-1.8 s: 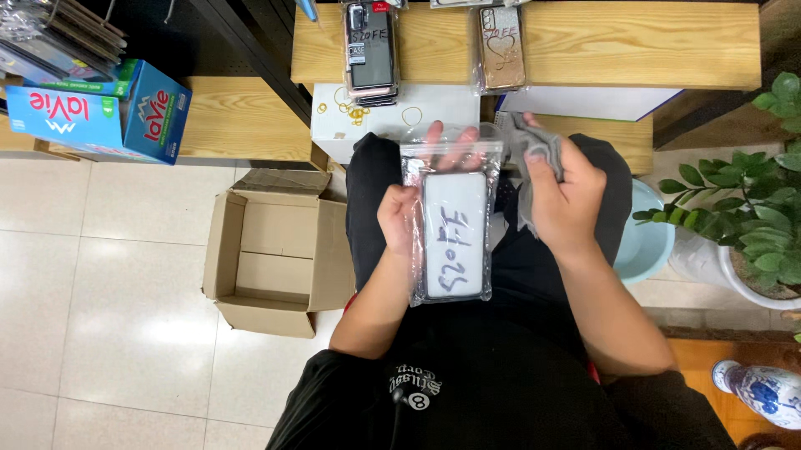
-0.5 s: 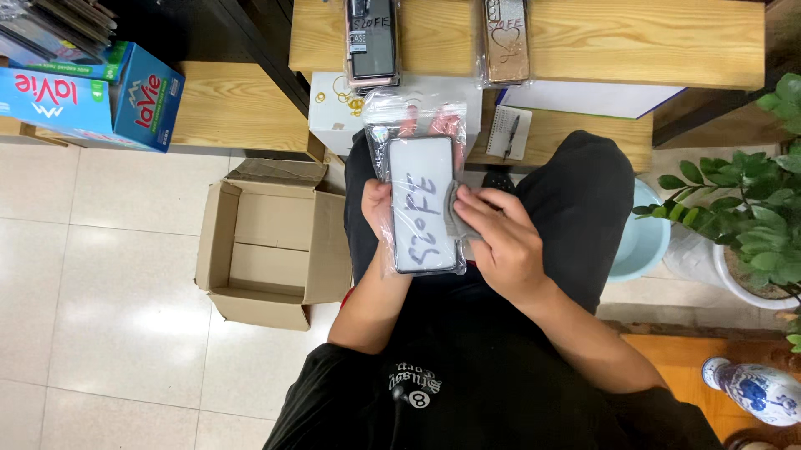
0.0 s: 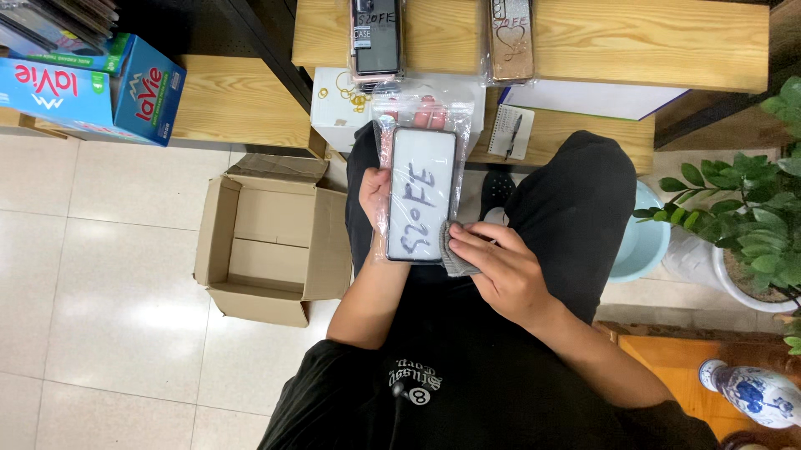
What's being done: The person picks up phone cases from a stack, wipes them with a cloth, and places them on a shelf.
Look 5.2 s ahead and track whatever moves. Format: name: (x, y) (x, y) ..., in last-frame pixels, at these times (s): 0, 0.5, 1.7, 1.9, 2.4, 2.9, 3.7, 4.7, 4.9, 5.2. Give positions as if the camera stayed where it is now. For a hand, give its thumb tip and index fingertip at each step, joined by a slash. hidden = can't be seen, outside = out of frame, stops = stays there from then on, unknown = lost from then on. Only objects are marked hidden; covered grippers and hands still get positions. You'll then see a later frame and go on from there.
gray cleaning cloth: (456, 254) (450, 280) (555, 144) (469, 116) (456, 177) (455, 235) (491, 243) (566, 86) (564, 87) (563, 80)
bagged silver glitter phone case: (421, 194) (415, 187) (471, 181) (478, 205) (462, 182) (455, 172) (444, 156) (500, 90) (504, 68) (510, 56)
left hand: (385, 174)/(407, 150) (370, 166)/(401, 131) (426, 162)/(487, 145) (441, 185)/(481, 172) (405, 168)/(451, 150) (410, 155)/(476, 147) (407, 144)/(445, 115) (482, 62)/(483, 60) (489, 38)/(486, 35) (495, 18)/(484, 32)
right hand: (460, 251)/(448, 244) (455, 280)/(442, 272) (558, 145)/(561, 128) (496, 119)/(481, 95) (436, 204)/(420, 182) (437, 252)/(419, 244) (492, 236)/(481, 220) (592, 55)/(587, 55) (587, 60)/(586, 59) (586, 51)/(583, 51)

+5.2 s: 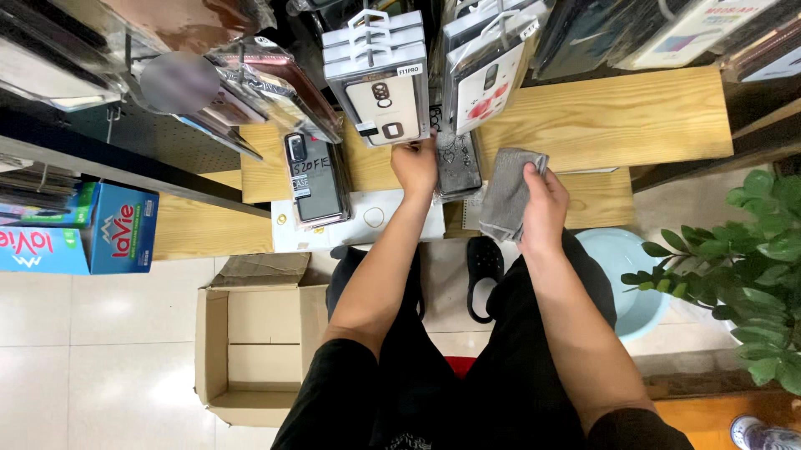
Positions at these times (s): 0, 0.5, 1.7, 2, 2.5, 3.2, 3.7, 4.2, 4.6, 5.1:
gray cleaning cloth: (509, 194) (469, 201) (459, 210) (464, 212) (467, 241) (473, 356) (435, 385) (415, 413) (410, 422) outside
bagged black phone case with red label: (313, 176) (313, 176) (313, 167) (303, 190) (418, 223) (422, 298) (446, 339) (431, 360) (414, 355) (413, 332)
left hand: (434, 130)/(427, 140) (458, 189)/(448, 174) (307, 195)/(292, 196) (298, 218)/(283, 211) (403, 267)/(390, 231) (379, 332)/(401, 275) (411, 347)/(425, 303) (369, 348)/(423, 355) (355, 359)/(413, 355) (372, 340)/(430, 324)
right hand: (526, 166)/(523, 163) (476, 179)/(476, 170) (449, 199)/(455, 186) (454, 203)/(462, 190) (449, 232)/(457, 214) (470, 344)/(468, 338) (442, 373)/(436, 368) (397, 446)/(381, 402) (392, 444)/(375, 425) outside

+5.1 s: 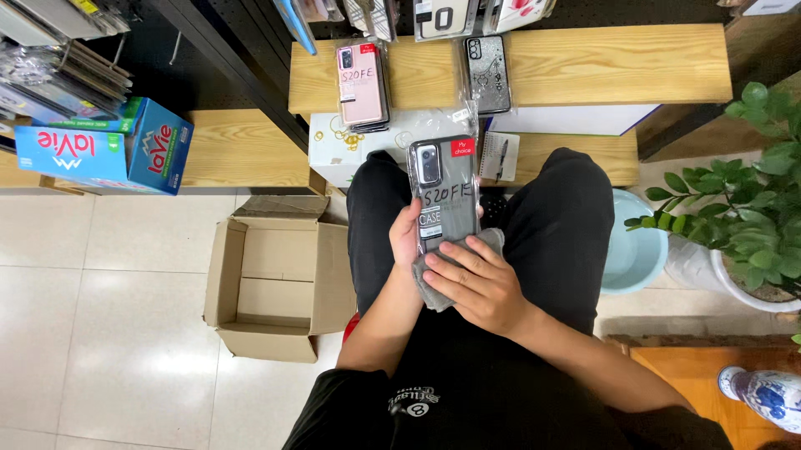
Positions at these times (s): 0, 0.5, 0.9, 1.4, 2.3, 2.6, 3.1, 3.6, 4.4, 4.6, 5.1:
gray cleaning cloth: (451, 269) (510, 195) (455, 172) (448, 208) (445, 256) (443, 271) (498, 229) (465, 171) (468, 252) (470, 257) (461, 186)
bagged black phone case with red label: (446, 198) (457, 206) (462, 221) (454, 213) (444, 199) (440, 195) (424, 190) (442, 208) (414, 190) (409, 187) (450, 213)
left hand: (412, 191)/(464, 180) (432, 214)/(442, 169) (442, 222)/(464, 183) (431, 217)/(466, 194) (411, 186)/(465, 174) (411, 189)/(435, 152) (409, 197)/(404, 147) (436, 213)/(418, 155) (404, 197)/(386, 152) (400, 194)/(379, 146) (415, 195)/(430, 167)
right hand: (442, 284)/(422, 275) (516, 198)/(509, 176) (446, 186)/(439, 170) (425, 224)/(413, 208) (418, 271)/(406, 263) (421, 284)/(407, 281) (507, 225)/(500, 205) (469, 180)/(467, 154) (474, 255)/(464, 235) (477, 258)/(466, 238) (469, 191)/(457, 174)

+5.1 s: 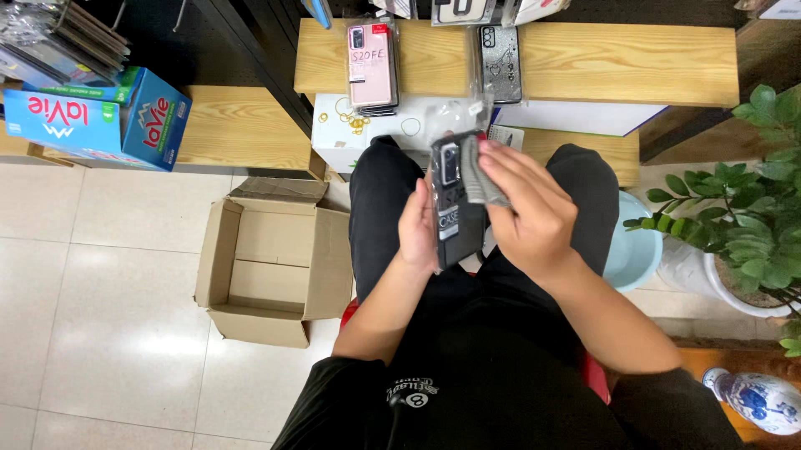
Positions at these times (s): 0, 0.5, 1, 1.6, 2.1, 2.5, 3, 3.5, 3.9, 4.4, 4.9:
gray cleaning cloth: (479, 172) (445, 207) (435, 258) (446, 277) (520, 221) (463, 212) (475, 196) (511, 188) (493, 189) (464, 207) (493, 184)
bagged black phone case with red label: (458, 202) (455, 211) (435, 192) (433, 195) (460, 221) (472, 259) (474, 250) (470, 251) (471, 243) (467, 261) (473, 255)
left hand: (424, 182)/(441, 155) (417, 167)/(459, 152) (399, 155)/(450, 147) (393, 167)/(438, 138) (438, 188)/(448, 144) (480, 207)/(487, 158) (471, 226)/(476, 167) (462, 225)/(472, 157) (469, 215)/(467, 148) (482, 231)/(494, 188) (474, 239)/(476, 173)
right hand: (487, 179)/(477, 159) (440, 213)/(422, 207) (428, 268)/(409, 266) (436, 295)/(419, 291) (519, 213)/(518, 195) (451, 225)/(427, 216) (487, 198)/(463, 186) (520, 180)/(497, 176) (509, 196)/(483, 183) (464, 218)/(438, 206) (503, 181)/(484, 174)

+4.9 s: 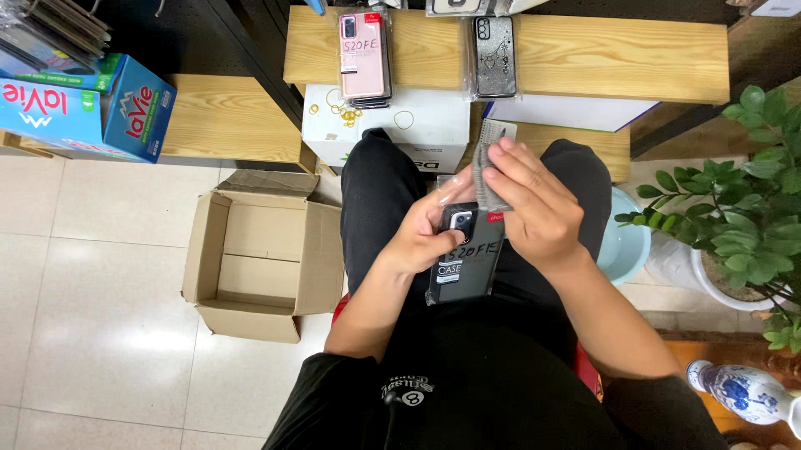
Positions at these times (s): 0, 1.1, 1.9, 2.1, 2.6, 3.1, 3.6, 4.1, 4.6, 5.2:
gray cleaning cloth: (489, 181) (469, 185) (500, 214) (478, 205) (457, 220) (485, 211) (443, 240) (439, 204) (463, 149) (443, 247)
bagged black phone case with red label: (467, 252) (464, 252) (451, 202) (447, 206) (451, 183) (438, 176) (445, 180) (458, 194) (466, 210) (442, 179)
left hand: (468, 236)/(471, 169) (467, 225)/(478, 172) (434, 172)/(394, 124) (452, 178)/(454, 155) (426, 165)/(457, 160) (409, 158)/(436, 148) (410, 166)/(453, 176) (418, 179)/(458, 167) (451, 219)/(452, 151) (395, 155)/(440, 135)
right hand: (499, 179)/(480, 171) (480, 182)/(461, 173) (494, 189)/(489, 173) (490, 173)/(490, 151) (456, 223)/(451, 207) (497, 220)/(477, 201) (425, 251)/(408, 231) (438, 215)/(424, 189) (467, 153)/(455, 129) (425, 261)/(407, 246)

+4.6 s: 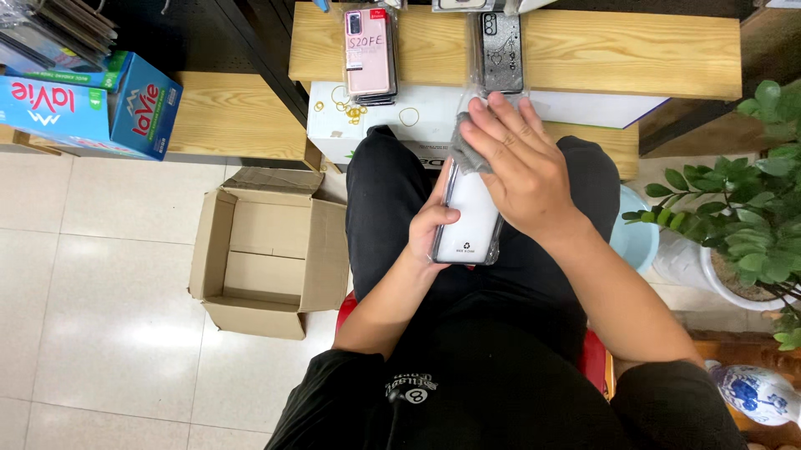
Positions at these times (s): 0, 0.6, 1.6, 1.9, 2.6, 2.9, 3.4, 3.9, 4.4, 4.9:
gray cleaning cloth: (471, 144) (450, 243) (469, 161) (512, 123) (463, 210) (483, 176) (518, 166) (491, 208) (481, 196) (540, 184)
bagged black phone case with red label: (472, 206) (449, 174) (472, 213) (478, 219) (473, 253) (472, 235) (474, 241) (471, 254) (466, 260) (477, 230)
left hand: (457, 215)/(458, 147) (401, 150)/(447, 129) (459, 232)/(457, 154) (463, 214)/(464, 154) (480, 222)/(487, 169) (465, 232)/(478, 186) (482, 227)/(494, 162) (491, 212)/(493, 153) (488, 219)/(508, 168) (490, 207)/(488, 149)
right hand: (474, 148)/(462, 123) (431, 257)/(413, 241) (471, 157)/(456, 139) (518, 128)/(511, 100) (459, 209)/(434, 200) (492, 168)/(468, 160) (525, 158)/(515, 146) (500, 200)/(490, 193) (497, 187)/(474, 181) (558, 177)/(540, 168)

